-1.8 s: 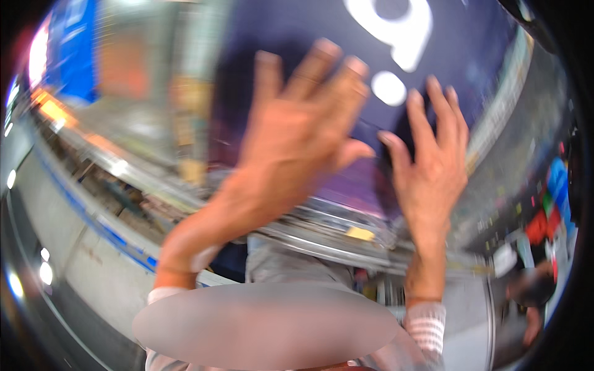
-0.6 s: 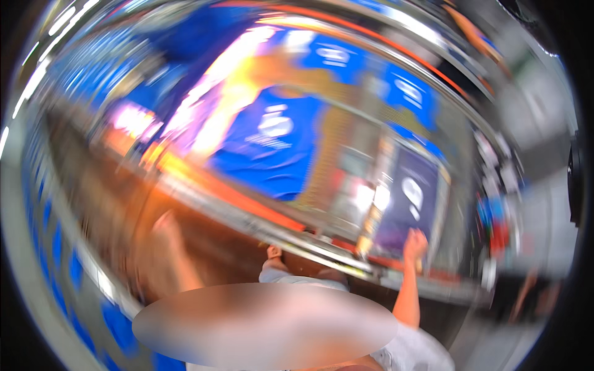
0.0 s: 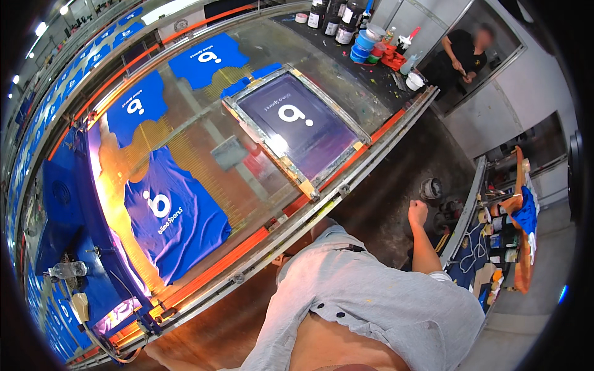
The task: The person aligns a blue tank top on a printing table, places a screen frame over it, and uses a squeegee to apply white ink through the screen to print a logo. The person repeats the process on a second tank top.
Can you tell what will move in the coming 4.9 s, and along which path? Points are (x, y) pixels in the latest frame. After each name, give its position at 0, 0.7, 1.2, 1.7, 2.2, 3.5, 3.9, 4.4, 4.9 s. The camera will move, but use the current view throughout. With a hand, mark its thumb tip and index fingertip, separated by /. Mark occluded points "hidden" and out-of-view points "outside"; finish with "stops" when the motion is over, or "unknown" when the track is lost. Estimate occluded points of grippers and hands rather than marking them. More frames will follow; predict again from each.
roll of clear packing tape: hidden hidden (526, 162) (526, 162) (524, 165) (454, 140) (418, 139) (375, 120) (402, 50)
left hand: (184, 324)/(183, 322) (255, 158)/(251, 151) (417, 146)/(418, 143) (464, 164)/(464, 163) (517, 155)/(521, 159) (455, 153)/(453, 126) (409, 149)/(405, 137) (320, 148)/(319, 145) (349, 112)/(345, 121)
right hand: (411, 199)/(412, 202) (384, 177)/(381, 179) (426, 224)/(422, 228) (432, 216)/(429, 218) (475, 223)/(472, 223) (445, 157)/(449, 150) (415, 158)/(414, 149) (372, 126)/(371, 124) (409, 65)/(407, 59)

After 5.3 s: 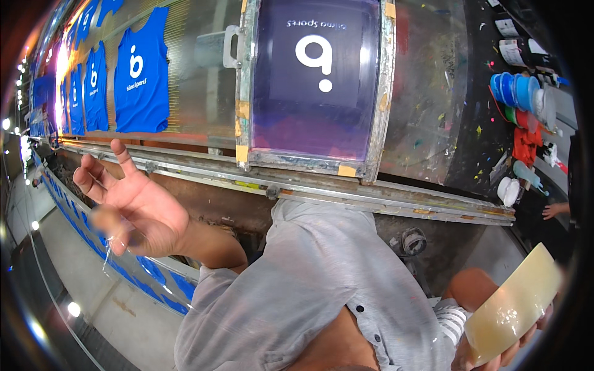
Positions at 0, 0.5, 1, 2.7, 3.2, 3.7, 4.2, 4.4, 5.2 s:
roll of clear packing tape: (512, 304) (460, 161) (438, 162) stops
strip of clear tape: (269, 311) (149, 255) (263, 202) (314, 81) (297, 74) hidden hidden hidden hidden
left hand: (117, 250)/(113, 220) (113, 195)/(121, 170) (187, 125)/(184, 128) (291, 77)/(284, 87) (283, 67)/(284, 87) (299, 76)/(291, 87) (320, 71)/(283, 64) (344, 82)/(313, 59) (339, 100)/(324, 77)
right hand: (467, 316)/(486, 305) (453, 168)/(458, 169) (390, 203)/(417, 169) (340, 82)/(341, 78) (300, 87)/(295, 77) (304, 89)/(297, 73) (299, 88)/(297, 72) (309, 90)/(306, 75) (345, 82)/(342, 69)

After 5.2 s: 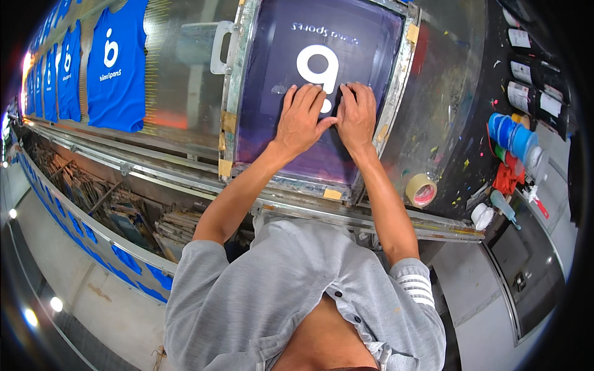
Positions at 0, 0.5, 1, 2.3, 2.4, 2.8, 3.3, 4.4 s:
left hand: (336, 121)/(324, 93) (301, 106)/(291, 80) (314, 127)/(307, 91) (317, 129)/(309, 90) unknown
right hand: (345, 100)/(345, 87) (341, 108)/(346, 94) (329, 132)/(338, 113) (330, 131)/(340, 112) (330, 131)/(340, 112) (329, 132)/(338, 112) (328, 132)/(337, 112) (399, 256)/(400, 251)

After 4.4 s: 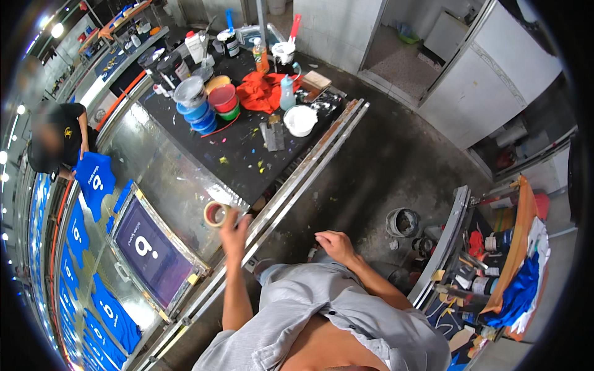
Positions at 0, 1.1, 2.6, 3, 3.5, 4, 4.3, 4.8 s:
wooden squeegee with orange blade: (315, 83) (310, 90) (355, 47) (352, 48) (340, 60) (308, 43) (313, 38) (323, 41)
red-handled ink spatula: (293, 33) (293, 33) (289, 31) (278, 40) (274, 20) (295, 31) (294, 31) (287, 22)
left hand: (247, 218)/(239, 211) (305, 100)/(293, 107) (349, 66)/(346, 73) (347, 66)/(344, 73) (336, 78)/(331, 84) (307, 54)/(302, 57) (309, 44)/(303, 48) (324, 51)/(316, 56)
right hand: (318, 238)/(318, 235) (430, 156)/(427, 158) (292, 36)/(285, 34) (273, 39)/(265, 38) (277, 2)/(272, 9) (311, 22)/(306, 19) (308, 22)/(304, 19) (301, 16)/(296, 13)

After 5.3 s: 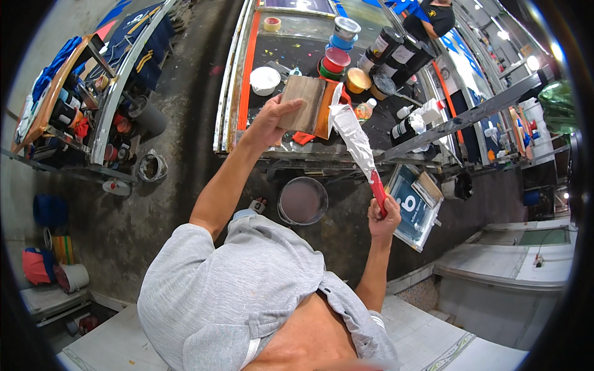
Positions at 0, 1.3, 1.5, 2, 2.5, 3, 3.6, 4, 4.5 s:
wooden squeegee with orange blade: (309, 106) (174, 134) (158, 135) (192, 74) (235, 14) (270, 14) (285, 17) (284, 14) (306, 13)
red-handled ink spatula: (363, 156) (355, 116) stops
left hand: (300, 100)/(302, 95) (164, 148)/(168, 137) (156, 148)/(160, 141) (185, 85)/(194, 83) (185, 46)/(188, 45) outside (276, 7)/(296, 8) stops
right hand: (389, 200)/(378, 192) (362, 107)/(374, 104) (322, 83)/(324, 83) (194, 79)/(194, 81) (233, 14)/(239, 15) (264, 12)/(272, 17) (281, 12)/(289, 21) (282, 9)/(288, 19) (305, 9)/(309, 13)

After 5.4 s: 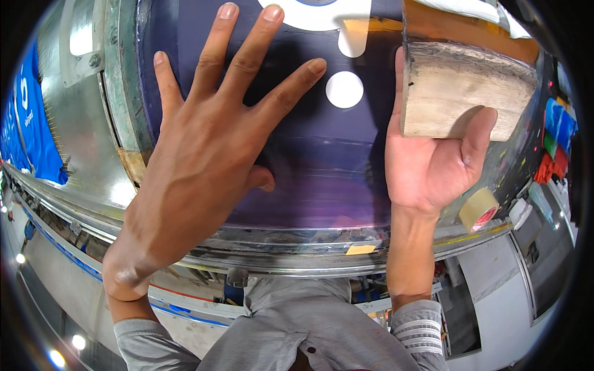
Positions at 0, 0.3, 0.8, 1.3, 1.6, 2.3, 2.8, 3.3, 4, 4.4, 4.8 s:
wooden squeegee with orange blade: (469, 74) (471, 73) (470, 73) (467, 74) (465, 75) (467, 128) (368, 85) (369, 57) (349, 137) (349, 154) (363, 68)

